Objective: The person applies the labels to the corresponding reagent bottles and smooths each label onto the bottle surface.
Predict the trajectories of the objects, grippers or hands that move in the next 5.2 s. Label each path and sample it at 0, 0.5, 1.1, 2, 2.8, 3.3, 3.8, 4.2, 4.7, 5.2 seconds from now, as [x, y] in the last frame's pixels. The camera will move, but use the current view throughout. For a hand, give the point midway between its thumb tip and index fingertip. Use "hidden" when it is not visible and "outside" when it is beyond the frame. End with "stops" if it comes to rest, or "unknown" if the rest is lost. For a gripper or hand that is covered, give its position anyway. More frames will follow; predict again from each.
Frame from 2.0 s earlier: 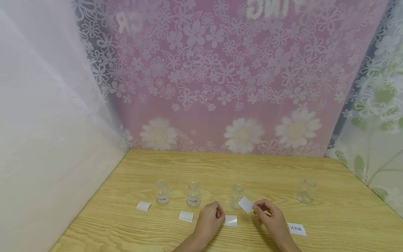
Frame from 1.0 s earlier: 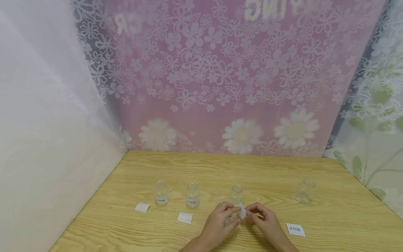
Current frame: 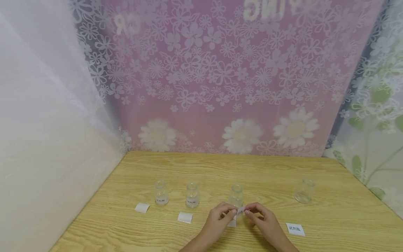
white printed sticker label: [241, 211] [239, 212] [239, 209] [237, 205] [237, 204] [236, 204] [236, 203] [236, 204] [234, 208] [233, 210]
left hand: [241, 210] [237, 206] [238, 208] [236, 204] [236, 203] [236, 201] [234, 201] [234, 194] [235, 198] [235, 198]
right hand: [248, 209] [250, 209] [249, 208] [247, 205] [247, 203] [246, 203] [247, 203] [245, 197] [239, 202] [243, 202]

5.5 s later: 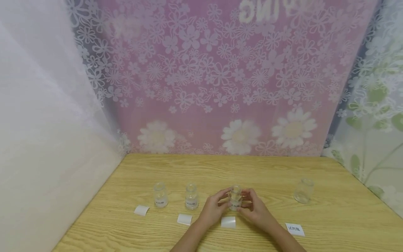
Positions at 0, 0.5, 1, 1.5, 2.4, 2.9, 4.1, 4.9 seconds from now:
left hand: [236, 196] [234, 194] [232, 196] [232, 195] [232, 197] [232, 196] [250, 173] [300, 189]
right hand: [242, 199] [239, 196] [240, 199] [239, 200] [238, 201] [239, 200] [288, 180] [313, 188]

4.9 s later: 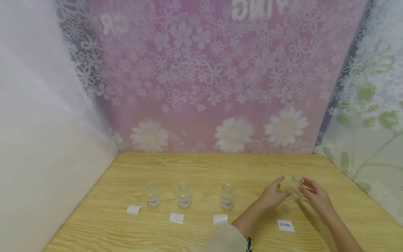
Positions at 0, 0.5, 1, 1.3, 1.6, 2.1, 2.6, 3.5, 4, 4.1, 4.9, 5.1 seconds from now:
small clear glass bottle: [295, 188] [292, 188] [287, 191] [285, 193] [283, 194] [279, 196] [276, 198] stops
left hand: [291, 183] [295, 189] [289, 189] [287, 189] [284, 190] [282, 192] [279, 194] [276, 202] [286, 225] [286, 225] [283, 225] [283, 225]
right hand: [303, 181] [300, 183] [295, 186] [292, 188] [291, 190] [286, 191] [283, 193] [290, 200] [292, 223] stops

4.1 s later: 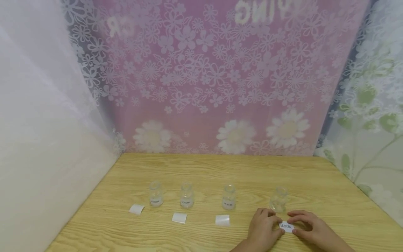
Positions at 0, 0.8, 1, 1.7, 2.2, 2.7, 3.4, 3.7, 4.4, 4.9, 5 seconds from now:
white printed sticker label: [286, 227] [284, 227] [284, 227] [284, 227] [285, 227] [285, 227] [284, 222] [282, 218] stops
left hand: [288, 226] [284, 225] [284, 226] [285, 225] [285, 226] [285, 226] [284, 219] [281, 214] [280, 211] [284, 213] [284, 213]
right hand: [294, 224] [291, 224] [291, 224] [291, 225] [292, 225] [291, 224] [291, 216] [289, 212] stops

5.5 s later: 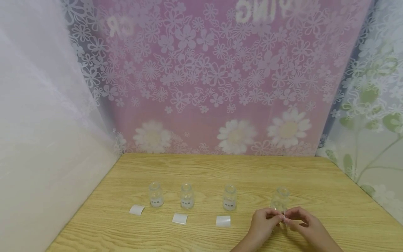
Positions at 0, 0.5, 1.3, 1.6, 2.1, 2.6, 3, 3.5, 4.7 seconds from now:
white printed sticker label: [285, 219] [284, 217] [285, 216] [285, 216] [285, 214] [285, 213] [290, 206] stops
white label backing paper: hidden hidden hidden hidden [279, 210] [275, 210] [270, 209] [279, 226] [278, 227]
left hand: [287, 215] [288, 216] [284, 213] [283, 213] [279, 211] [272, 206] [268, 206] [275, 219] [274, 220]
right hand: [288, 214] [286, 216] [291, 212] [292, 211] [293, 210] [294, 209] [301, 207] stops

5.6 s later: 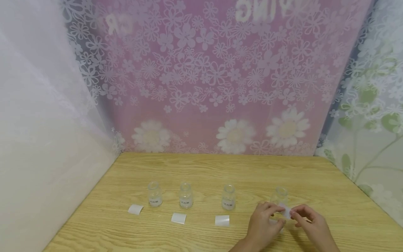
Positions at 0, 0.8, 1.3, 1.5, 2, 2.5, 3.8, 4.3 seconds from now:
left hand: [288, 214] [285, 210] [282, 209] [279, 207] [280, 209] [280, 207] [279, 203] [278, 203]

